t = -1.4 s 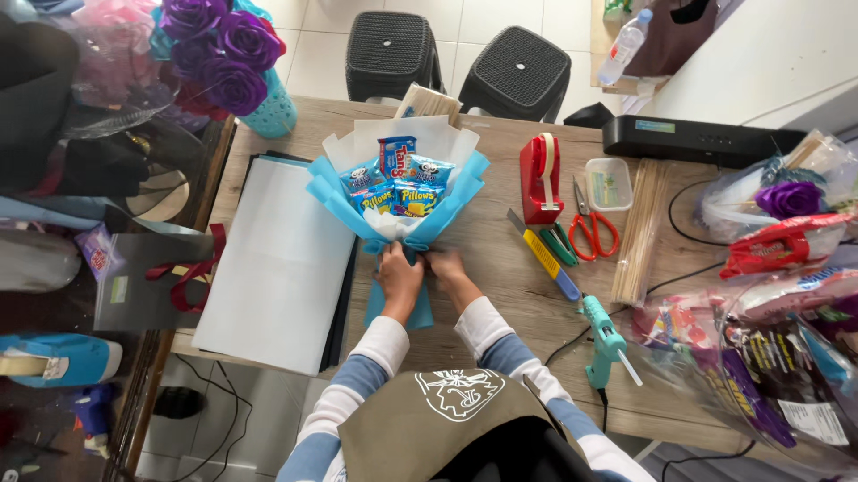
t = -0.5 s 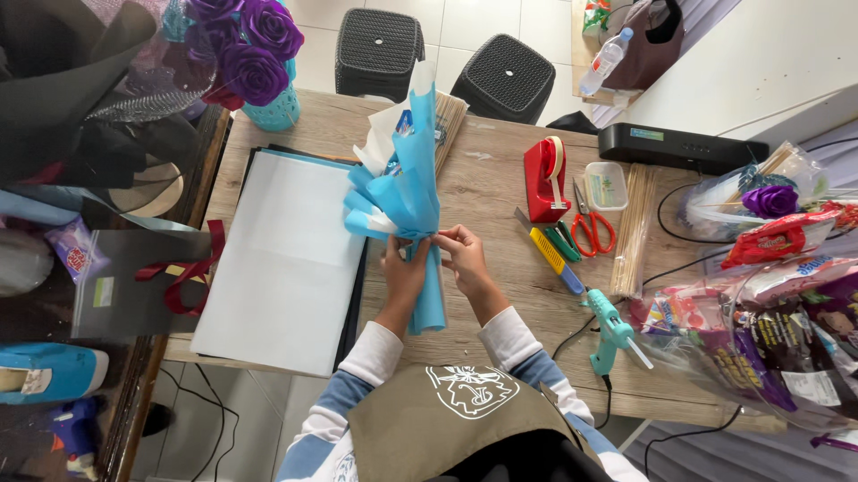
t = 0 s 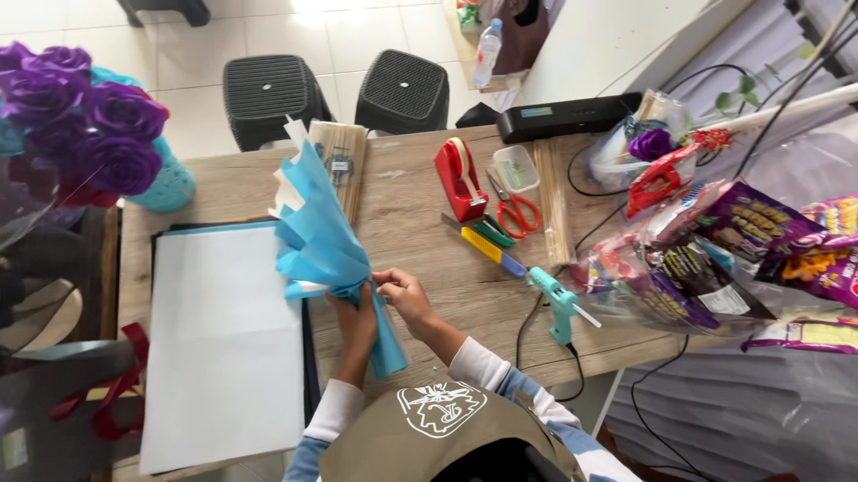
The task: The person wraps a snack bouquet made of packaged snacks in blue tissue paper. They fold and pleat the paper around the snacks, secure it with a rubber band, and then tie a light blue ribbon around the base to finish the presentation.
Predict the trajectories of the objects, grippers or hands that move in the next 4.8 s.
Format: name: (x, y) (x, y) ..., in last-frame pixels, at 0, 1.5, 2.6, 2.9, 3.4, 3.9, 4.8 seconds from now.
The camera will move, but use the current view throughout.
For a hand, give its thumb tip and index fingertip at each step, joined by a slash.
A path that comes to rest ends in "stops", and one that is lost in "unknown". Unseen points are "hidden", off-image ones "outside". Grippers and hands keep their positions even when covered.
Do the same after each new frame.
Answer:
snack bouquet wrapped in blue and white paper: (326, 248) (373, 213) (377, 218) (373, 228) (373, 230) (373, 232) (365, 234)
strip of clear tape: hidden (475, 204) (460, 242) (426, 273) (411, 269) (399, 268) (390, 266)
left hand: (369, 282)/(327, 288) (399, 252)/(373, 245) (399, 255)/(384, 260) (398, 265)/(385, 269) (402, 264)/(389, 272) (402, 262)/(389, 272) (395, 272)/(374, 264)
right hand: (379, 289)/(371, 277) (476, 207)/(477, 211) (463, 243)/(459, 241) (435, 278)/(413, 265) (417, 267)/(410, 269) (407, 267)/(405, 260) (398, 268)/(394, 260)

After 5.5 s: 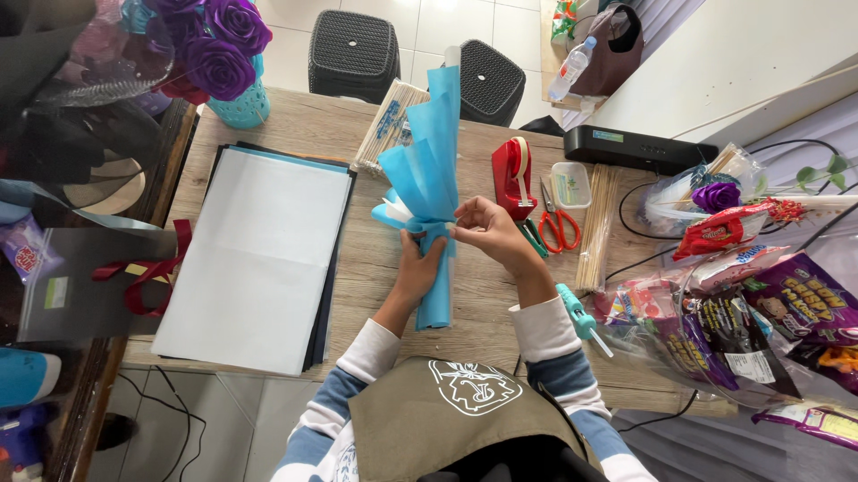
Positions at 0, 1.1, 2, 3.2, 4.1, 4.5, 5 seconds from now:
snack bouquet wrapped in blue and white paper: (425, 189) (427, 192) (425, 193) (427, 190) (417, 172) (409, 189) (416, 219)
strip of clear tape: (445, 228) (443, 228) (443, 228) (444, 229) (439, 226) (433, 246) hidden
left hand: (438, 235)/(424, 232) (439, 236)/(425, 235) (439, 234)/(425, 234) (437, 241)/(429, 235) (430, 237)/(421, 224) (423, 245)/(397, 237) (423, 271)/(399, 253)
right hand: (451, 234)/(453, 214) (447, 230)/(451, 227) (450, 230)/(452, 226) (444, 230)/(451, 226) (450, 228)/(451, 227) (436, 249)/(446, 236) (439, 263)/(441, 257)

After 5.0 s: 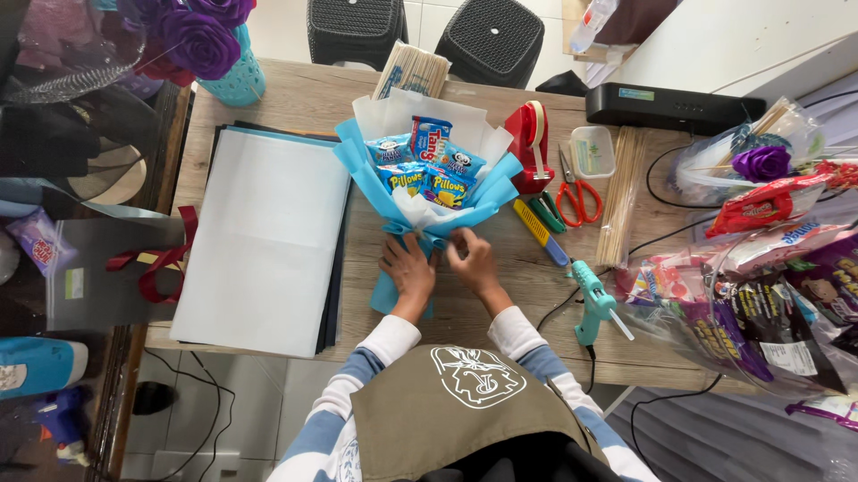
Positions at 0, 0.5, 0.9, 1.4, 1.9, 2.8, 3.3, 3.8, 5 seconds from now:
left hand: (434, 251)/(407, 235) (432, 261)/(411, 238) (439, 251)/(443, 241) (433, 237)/(442, 225) (444, 260)/(461, 253) (399, 253)/(410, 253) (426, 239)/(452, 226) (427, 244)/(450, 233) (419, 273)/(396, 244)
right hand: (449, 245)/(451, 238) (451, 231)/(453, 230) (453, 234)/(455, 233) (457, 233)/(456, 230) (460, 268)/(461, 260) (454, 268)/(451, 253) (437, 285)/(439, 257) (446, 250)/(452, 240) (422, 289)/(437, 269)

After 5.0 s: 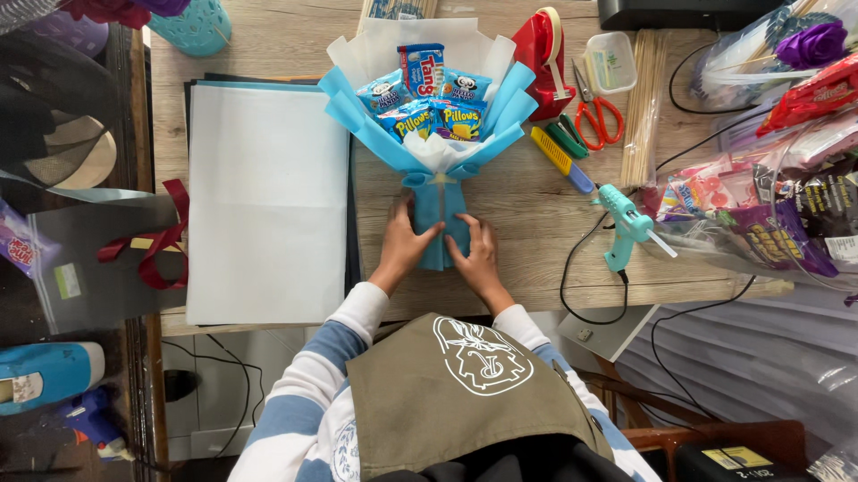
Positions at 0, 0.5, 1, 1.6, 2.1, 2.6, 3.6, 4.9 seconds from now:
left hand: (441, 221)/(410, 193) (454, 244)/(465, 213) (460, 249)/(455, 199) (449, 278)/(444, 272) (399, 229)/(409, 198) (437, 240)/(443, 221) (407, 240)/(402, 231) (408, 225)/(407, 216)
right hand: (446, 238)/(459, 214) (448, 237)/(467, 211) (479, 250)/(478, 239) (476, 248)/(475, 244) (496, 256)/(476, 225) (472, 272)/(449, 250) (434, 259)/(443, 265) (431, 250)/(433, 247)

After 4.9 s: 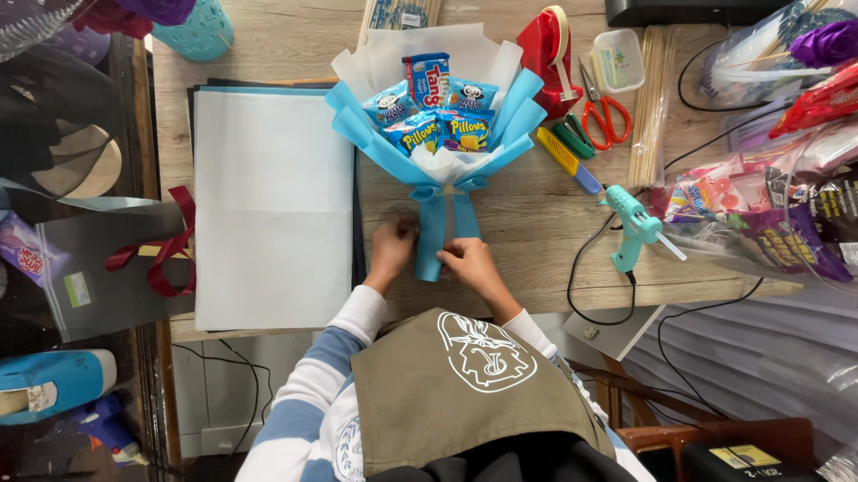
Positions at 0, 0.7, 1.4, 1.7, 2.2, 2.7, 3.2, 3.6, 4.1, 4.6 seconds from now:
left hand: (414, 229)/(413, 219) (481, 261)/(473, 253) (469, 235)/(454, 224) (463, 220)/(452, 207) (456, 229)/(453, 210) (439, 215)/(447, 197) (399, 113)/(413, 110) (414, 119)/(411, 110) (404, 86)/(405, 91) (420, 19)/(428, 9)
right hand: (438, 254)/(440, 251) (490, 266)/(492, 252) (492, 240)/(493, 235) (485, 223)/(487, 218) (470, 212)/(476, 204) (472, 183)/(473, 178) (486, 56)/(467, 53) (416, 131)/(413, 128) (418, 93)/(410, 89) (438, 51)/(430, 35)

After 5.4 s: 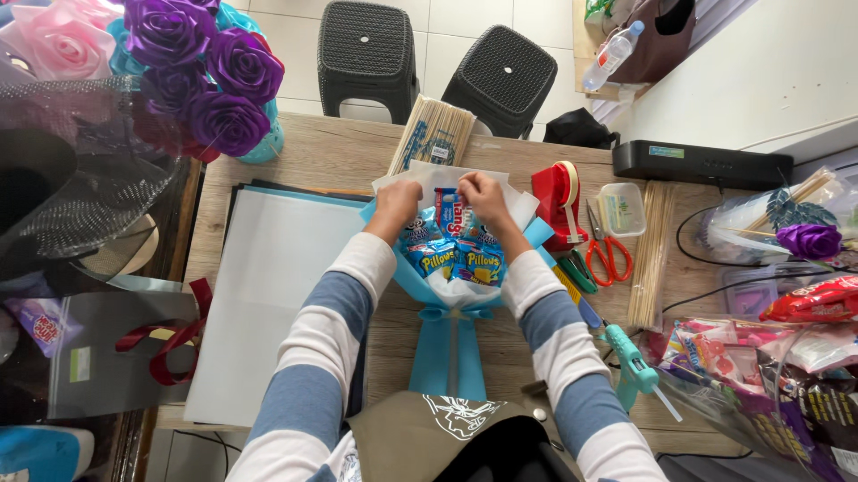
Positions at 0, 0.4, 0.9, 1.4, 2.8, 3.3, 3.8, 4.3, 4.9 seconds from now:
left hand: (416, 197)/(422, 201) (408, 251)/(418, 236) (437, 217)/(437, 224) (461, 195)/(470, 200) (452, 233)/(450, 234) (451, 233)/(450, 235) (450, 233)/(449, 236) (450, 233)/(449, 236) (448, 214)/(462, 228)
right hand: (459, 183)/(454, 183) (466, 228)/(458, 221) (474, 207)/(464, 207) (448, 237)/(456, 231) (457, 235)/(456, 235) (476, 210)/(472, 222) (455, 238)/(457, 237) (459, 234)/(460, 236) (522, 210)/(520, 218)

